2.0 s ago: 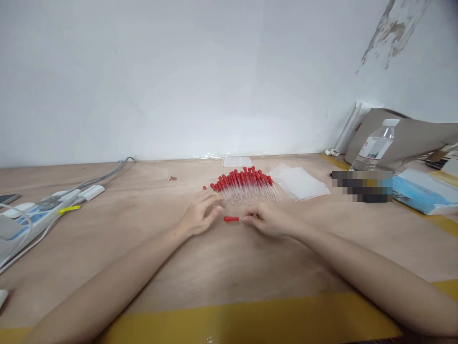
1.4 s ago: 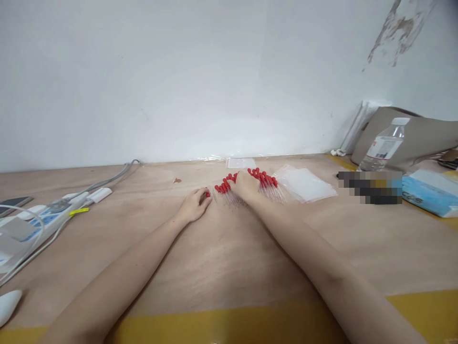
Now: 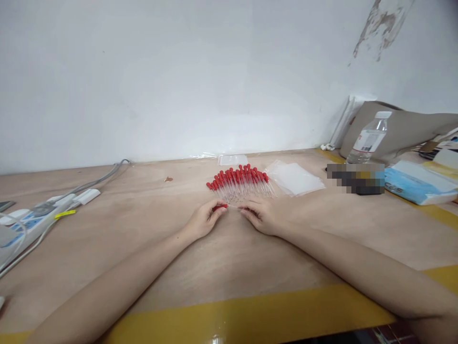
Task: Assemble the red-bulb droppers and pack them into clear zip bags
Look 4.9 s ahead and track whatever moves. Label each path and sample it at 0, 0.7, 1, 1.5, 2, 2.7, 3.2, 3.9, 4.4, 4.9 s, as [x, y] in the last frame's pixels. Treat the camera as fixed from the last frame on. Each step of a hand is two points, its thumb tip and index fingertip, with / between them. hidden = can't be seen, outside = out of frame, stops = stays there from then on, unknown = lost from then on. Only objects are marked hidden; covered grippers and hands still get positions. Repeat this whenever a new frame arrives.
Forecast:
red-bulb dropper: [225, 205] [228, 212] [230, 216] [230, 215] [205, 191] stops
clear glass dropper tube: [237, 207] [237, 213] [237, 216] [236, 216] [211, 195] stops
clear zip bag: [298, 179] [298, 179] [298, 179] [298, 179] [298, 179] [291, 176] [287, 176] [232, 223] [235, 223] [237, 224]
left hand: [225, 209]/[227, 206] [230, 215]/[231, 215] [230, 218]/[233, 217] [230, 219]/[234, 216] [205, 185]/[198, 178] [208, 205]/[203, 193] [207, 208]/[204, 196] [211, 229]/[214, 227] [218, 242]/[234, 226] [219, 255]/[234, 241]
right hand: [244, 212]/[237, 209] [243, 212]/[240, 216] [240, 214]/[240, 222] [235, 212]/[236, 225] [255, 206]/[250, 204] [286, 185]/[290, 185] [297, 175]/[296, 177] [252, 220]/[243, 212] [248, 231]/[238, 214] [251, 235]/[239, 208]

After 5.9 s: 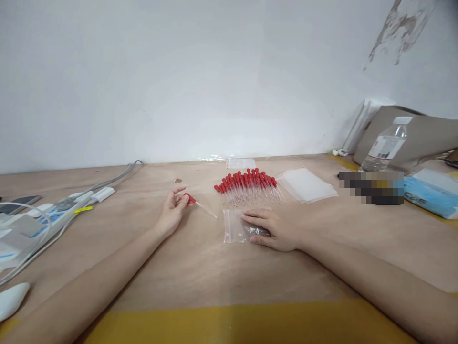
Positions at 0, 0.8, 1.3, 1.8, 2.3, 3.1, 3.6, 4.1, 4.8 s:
red-bulb dropper: [200, 204] [219, 215] [242, 224] [245, 225] [242, 221] stops
clear glass dropper tube: [206, 210] [228, 219] [251, 224] [253, 225] [250, 220] [250, 220] hidden hidden hidden
red-bulb dropper: [220, 193] [220, 193] [220, 193] [220, 193] [220, 193] [195, 205] [225, 213] [239, 215] [239, 216]
left hand: [189, 195]/[186, 188] [211, 212]/[209, 208] [233, 225]/[236, 221] [234, 228]/[232, 223] [212, 196]/[213, 193] [185, 200]/[181, 197] [221, 215]/[214, 210] [228, 218]/[228, 218] [229, 178]/[225, 180]
right hand: [254, 240]/[242, 217] [254, 240]/[242, 216] [261, 236]/[250, 208] [266, 235]/[254, 212] [268, 234]/[253, 221] [268, 235]/[253, 220] stops

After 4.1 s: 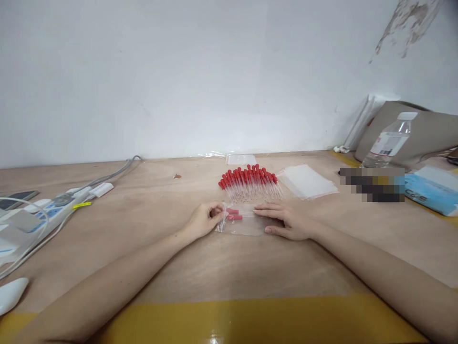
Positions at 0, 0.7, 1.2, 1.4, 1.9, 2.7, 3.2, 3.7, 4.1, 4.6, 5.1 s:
red-bulb dropper: hidden [225, 184] [199, 205] [201, 205] [228, 225] [235, 222] stops
red-bulb dropper: hidden hidden hidden hidden hidden hidden hidden [225, 185] [214, 183] [200, 208] [219, 226]
left hand: [227, 214]/[228, 214] [229, 175]/[225, 176] [189, 194]/[186, 191] [196, 201]/[192, 199] [217, 226]/[223, 218] [221, 224]/[221, 224] [215, 209]/[213, 199] [225, 182]/[220, 180] [209, 170]/[206, 173] [195, 198]/[191, 197] [208, 227]/[209, 221]

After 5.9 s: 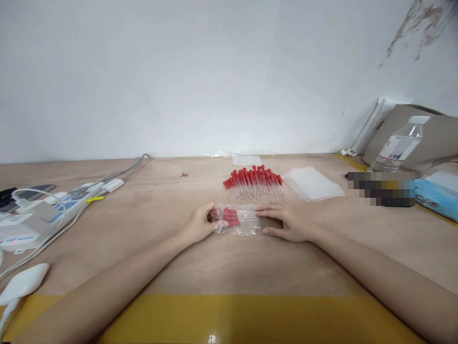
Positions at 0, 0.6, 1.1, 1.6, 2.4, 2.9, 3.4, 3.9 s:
red-bulb dropper: hidden [234, 178] [221, 174] [196, 208] [218, 229] [228, 229] [232, 231] [238, 234]
left hand: [226, 224]/[217, 220] [238, 175]/[232, 175] [212, 163]/[209, 163] [182, 200]/[183, 199] [207, 234]/[209, 225] [220, 230]/[221, 230] [221, 233]/[227, 235] [223, 237]/[230, 223]

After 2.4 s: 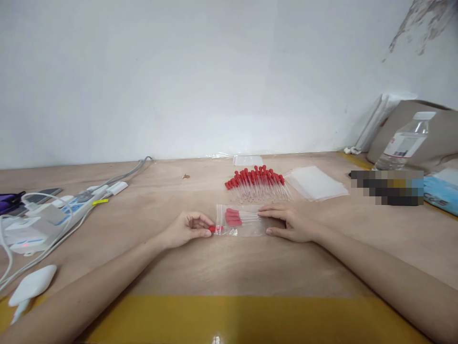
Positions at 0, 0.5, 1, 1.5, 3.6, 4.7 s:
clear zip bag: [240, 221] [242, 221] [243, 222] [242, 223] [240, 224] [184, 200]
red-bulb dropper: [220, 230] [231, 230] [235, 232] [240, 235] hidden hidden
left hand: [210, 235]/[212, 226] [223, 231]/[224, 231] [223, 234]/[230, 236] [226, 238]/[233, 223] [221, 229]/[220, 225] [182, 201]/[185, 194]
right hand: [269, 233]/[257, 214] [269, 232]/[258, 214] [271, 234]/[259, 215] [271, 235]/[259, 216] [274, 239]/[259, 215] [273, 243]/[259, 222]

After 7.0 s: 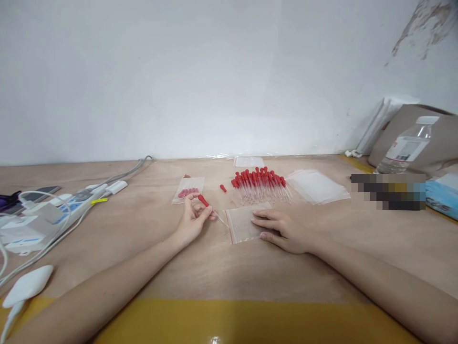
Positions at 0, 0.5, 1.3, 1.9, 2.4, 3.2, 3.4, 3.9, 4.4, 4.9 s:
red-bulb dropper: [212, 210] [229, 225] [244, 226] [248, 232] stops
red-bulb dropper: [228, 193] [228, 193] [228, 193] [228, 193] [228, 193] [203, 206] [206, 209] [204, 210] [233, 222] [243, 222]
left hand: [213, 207]/[202, 197] [224, 229]/[223, 223] [235, 227]/[230, 223] [236, 236]/[231, 232] [224, 224]/[225, 224] [199, 190]/[193, 191] [202, 198]/[196, 198] [196, 196]/[190, 197] [225, 223]/[216, 218] [227, 236]/[225, 228]

